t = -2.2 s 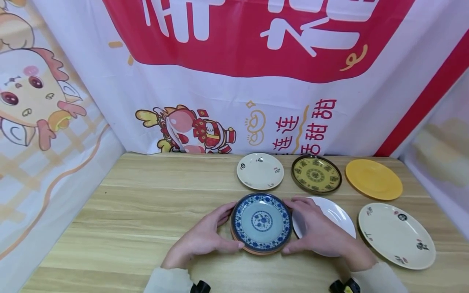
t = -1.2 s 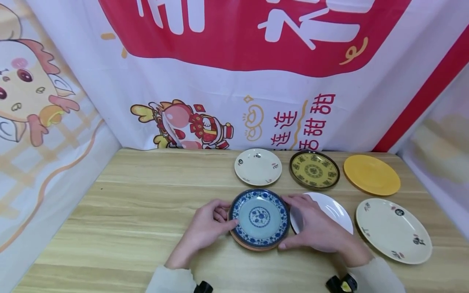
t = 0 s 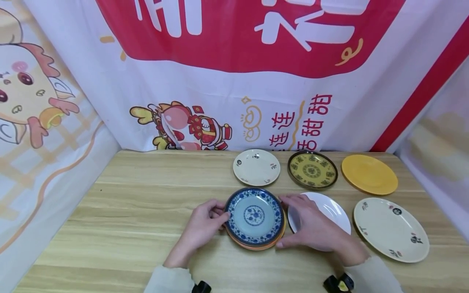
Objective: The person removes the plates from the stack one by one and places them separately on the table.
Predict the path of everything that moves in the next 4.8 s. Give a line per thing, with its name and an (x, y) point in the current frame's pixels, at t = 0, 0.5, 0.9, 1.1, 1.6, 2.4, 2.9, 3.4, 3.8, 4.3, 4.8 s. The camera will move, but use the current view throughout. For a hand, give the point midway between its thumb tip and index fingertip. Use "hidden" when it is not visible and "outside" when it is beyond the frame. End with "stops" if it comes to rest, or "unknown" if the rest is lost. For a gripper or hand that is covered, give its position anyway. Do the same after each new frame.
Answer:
blue floral patterned plate: (254, 216) (250, 215) (242, 212) (239, 208) (210, 189) (202, 179) (200, 173) (202, 170) stops
left hand: (226, 212) (223, 208) (217, 202) (212, 198) (187, 194) (178, 186) (178, 180) (182, 178) stops

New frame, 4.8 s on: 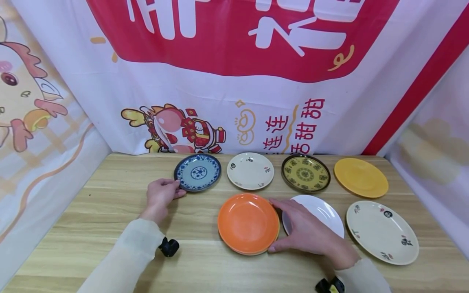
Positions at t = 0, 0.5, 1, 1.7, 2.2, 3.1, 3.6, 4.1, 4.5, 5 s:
orange plate: (248, 223) (248, 223) (248, 223) (248, 223) (249, 223) (246, 222) (244, 221) (241, 221) (240, 220) (237, 219)
left hand: (174, 181) (171, 178) (178, 176) (214, 205) (220, 217) (218, 216) (217, 214) (214, 212) (212, 212) (210, 211)

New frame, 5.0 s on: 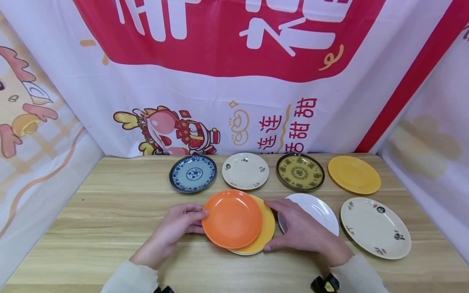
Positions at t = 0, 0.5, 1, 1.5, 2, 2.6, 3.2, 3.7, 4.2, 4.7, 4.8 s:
orange plate: (232, 219) (228, 217) (217, 220) (205, 220) (184, 226) (177, 229) stops
left hand: (206, 212) (201, 212) (191, 215) (178, 216) (159, 223) (149, 227) (149, 228) (138, 210) (175, 208) (207, 204) (211, 202)

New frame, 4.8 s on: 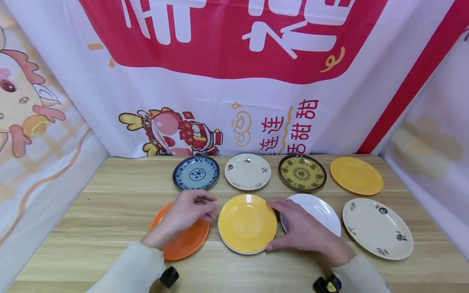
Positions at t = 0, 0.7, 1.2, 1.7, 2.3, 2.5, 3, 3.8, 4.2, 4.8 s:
yellow plate: (248, 223) (248, 223) (247, 223) (245, 219) (237, 210) (236, 208) (228, 200) (218, 196) (215, 197) (211, 198)
left hand: (214, 201) (227, 198) (228, 202) (226, 197) (216, 188) (214, 187) (201, 184) (190, 184) (186, 186) (182, 188)

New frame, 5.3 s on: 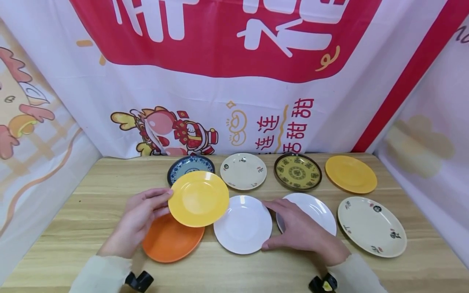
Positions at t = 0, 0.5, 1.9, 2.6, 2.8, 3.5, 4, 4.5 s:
yellow plate: (199, 199) (188, 198) (154, 193) (134, 195) (132, 196) stops
left hand: (167, 190) (157, 192) (124, 196) (106, 200) (104, 201) stops

